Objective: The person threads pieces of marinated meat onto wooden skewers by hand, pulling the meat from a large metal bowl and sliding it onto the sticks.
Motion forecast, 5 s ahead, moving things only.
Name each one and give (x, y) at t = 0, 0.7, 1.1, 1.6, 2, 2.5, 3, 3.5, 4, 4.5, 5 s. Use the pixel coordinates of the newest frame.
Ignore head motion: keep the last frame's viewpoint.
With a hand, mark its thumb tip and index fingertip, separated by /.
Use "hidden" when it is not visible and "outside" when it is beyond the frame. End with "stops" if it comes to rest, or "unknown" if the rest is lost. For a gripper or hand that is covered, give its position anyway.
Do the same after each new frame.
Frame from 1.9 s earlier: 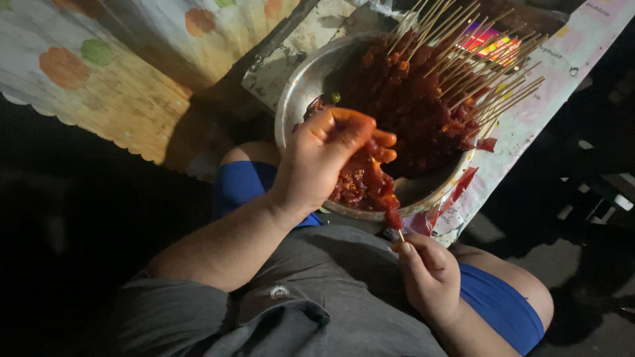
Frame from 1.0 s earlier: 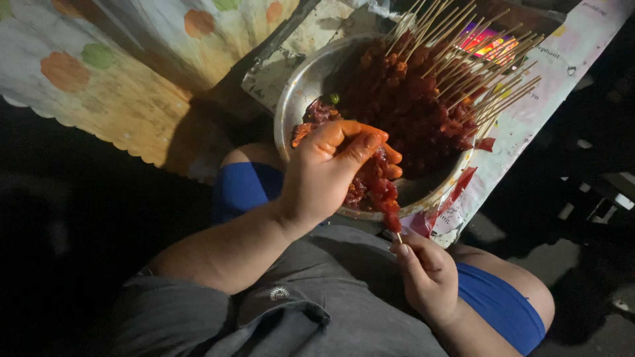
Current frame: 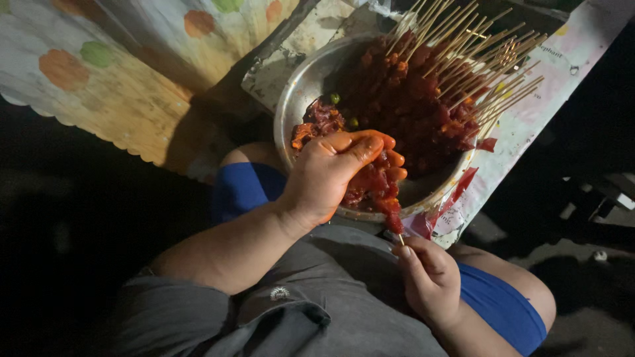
wooden skewer loaded with meat: (387, 190) (393, 168) (393, 169) (391, 173) (393, 168) (387, 177) (389, 172) (383, 183) (384, 175) (403, 171) (397, 169)
left hand: (370, 142)/(390, 146) (401, 181)/(410, 179) (403, 193)/(409, 188) (391, 162)/(406, 175) (400, 178)/(412, 193) (379, 142)/(397, 155) (386, 155)/(403, 171) (361, 126)/(379, 134) (352, 126)/(367, 115) (316, 129)/(318, 126) (305, 161)/(304, 161)
right hand: (405, 252)/(399, 250) (409, 239)/(401, 237) (403, 241)/(400, 238) (406, 240)/(399, 238) (406, 242)/(400, 238) (404, 244)/(400, 240) (404, 244)/(398, 241) (402, 248)/(398, 243) (407, 245)/(401, 242) (417, 236)/(409, 236) (414, 238)/(406, 236)

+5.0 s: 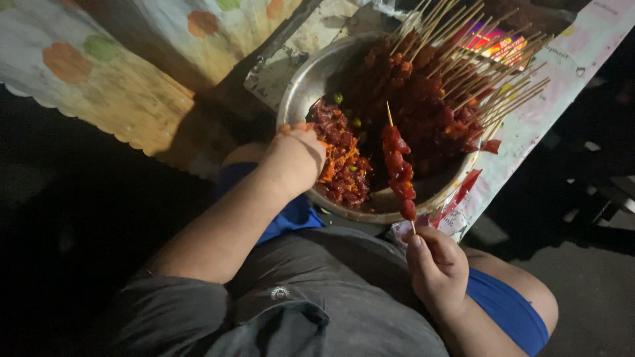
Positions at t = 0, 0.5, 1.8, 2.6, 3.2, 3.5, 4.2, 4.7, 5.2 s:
wooden skewer loaded with meat: (401, 172) (403, 173) (402, 175) (403, 174) (403, 174) (398, 174) (371, 182) (365, 186) (356, 195)
left hand: (309, 161)/(308, 161) (326, 133)/(323, 139) (309, 132)/(326, 119) (324, 124)/(335, 116) (332, 127)/(340, 107) (330, 117)/(337, 111) (338, 114)/(353, 105) (335, 121)/(349, 108) (334, 135)/(348, 130)
right hand: (416, 241)/(408, 239) (420, 241)/(411, 239) (418, 242)/(410, 240) (419, 242)/(412, 240) (419, 242)/(412, 239) (417, 242)/(409, 240) (401, 245)/(396, 241) (398, 248)/(393, 243) (394, 253)/(390, 248)

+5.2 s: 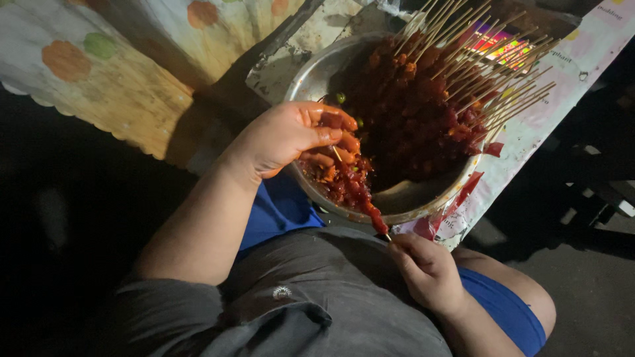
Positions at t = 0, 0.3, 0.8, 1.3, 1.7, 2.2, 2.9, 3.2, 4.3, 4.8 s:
wooden skewer loaded with meat: (359, 192) (359, 191) (372, 185) (376, 185) (380, 187) (380, 190) (384, 191) (388, 181) (465, 159) (454, 162)
piece of marinated meat: (334, 126) (339, 132) (351, 131) (361, 129) (374, 137) (369, 142) (362, 131) (373, 123) (419, 163) hidden
left hand: (338, 132)/(352, 127) (349, 141)/(360, 136) (346, 109)/(363, 117) (343, 113)/(355, 113) (365, 123)/(380, 120) (363, 127)/(372, 127) (367, 140)/(374, 129) (387, 161)/(396, 156) (353, 154)/(348, 111) (357, 164)/(359, 135)
right hand: (396, 251)/(392, 246) (398, 249)/(393, 243) (400, 246)/(397, 241) (404, 243)/(395, 244) (403, 247)/(395, 248) (405, 248)/(398, 245) (409, 251)/(403, 248) (414, 245)/(407, 242) (539, 158)/(541, 160) (566, 121)/(575, 102)

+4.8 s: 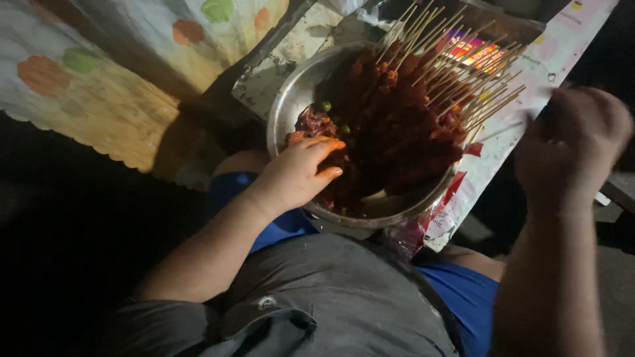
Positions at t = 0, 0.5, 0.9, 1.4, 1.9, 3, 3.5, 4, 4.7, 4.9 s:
wooden skewer loaded with meat: (432, 167) (418, 173) (424, 174) (459, 163) (455, 161) stops
thin wooden skewer: hidden hidden hidden hidden hidden hidden (508, 173) (489, 184) (452, 207) (446, 194)
left hand: (339, 172)/(340, 144) (340, 165)/(339, 142) (381, 189)/(378, 185) (424, 189)/(418, 182) (405, 188)/(403, 188) (324, 159)/(314, 157) (320, 146)/(315, 140) (316, 197)/(337, 132) (313, 150)/(322, 146) (310, 135)/(327, 116)
right hand: (535, 123)/(542, 105) (482, 129)/(483, 137) (476, 149)/(486, 146) (493, 114)/(489, 121) (513, 87)/(514, 82) (470, 104)/(481, 107) (544, 119)/(547, 111) (493, 251)/(471, 228) (442, 242)/(433, 216) (431, 242)/(421, 229)

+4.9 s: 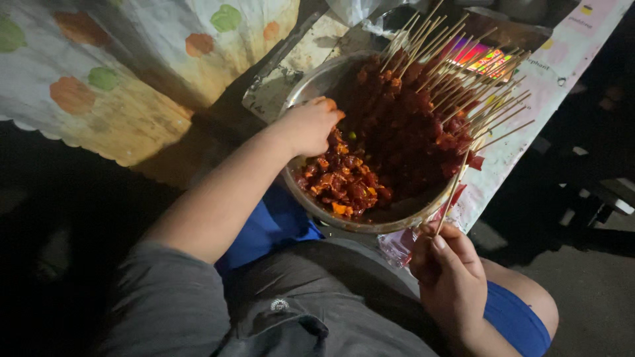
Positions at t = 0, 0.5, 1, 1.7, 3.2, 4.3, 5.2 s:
thin wooden skewer: (452, 193) (463, 196) (468, 197) (471, 197) (431, 174) (396, 186) (375, 194)
piece of marinated meat: hidden hidden hidden hidden (358, 154) (348, 143) (350, 149)
left hand: (319, 138)/(335, 120) (323, 146)/(338, 138) (321, 162)/(326, 155) (354, 172)/(359, 163) (366, 152)/(366, 154) (345, 138)/(355, 133) (349, 133)/(359, 132)
right hand: (439, 241)/(429, 228) (445, 242)/(435, 230) (450, 247)/(440, 235) (449, 247)/(437, 227) (431, 231)/(420, 217) (402, 239)/(399, 230) (394, 244)/(388, 239)

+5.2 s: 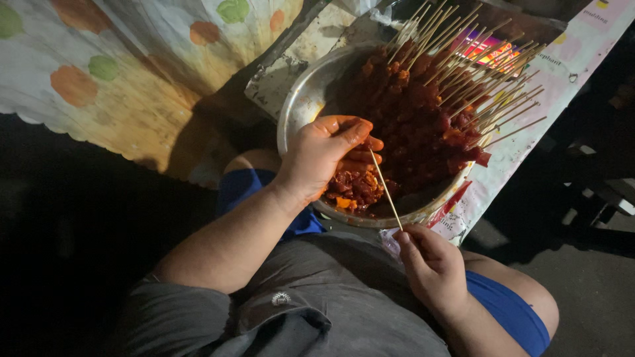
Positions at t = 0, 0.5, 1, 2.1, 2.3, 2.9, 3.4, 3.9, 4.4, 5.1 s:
thin wooden skewer: (385, 188) (385, 189) (385, 190) (395, 188) (393, 190) (390, 196) (388, 192) (397, 185) (395, 184) (409, 177)
piece of marinated meat: (361, 142) (364, 146) (366, 152) (385, 152) (384, 155) (384, 176) (379, 164) (390, 160) (401, 193) (406, 187)
left hand: (361, 125)/(371, 125) (367, 140)/(374, 135) (362, 134)/(372, 130) (369, 143)/(382, 137) (369, 140)/(379, 141) (379, 161)/(388, 165) (372, 150)/(384, 147) (380, 148)/(402, 150) (399, 192)/(407, 196) (360, 188)/(365, 186)
right hand: (403, 240)/(397, 235) (403, 239)/(397, 236) (403, 241)/(400, 234) (408, 238)/(401, 236) (406, 242)/(399, 239) (405, 247)/(399, 245) (406, 248)/(405, 234) (411, 240)/(406, 237) (409, 241)/(407, 233) (421, 234)/(413, 232)

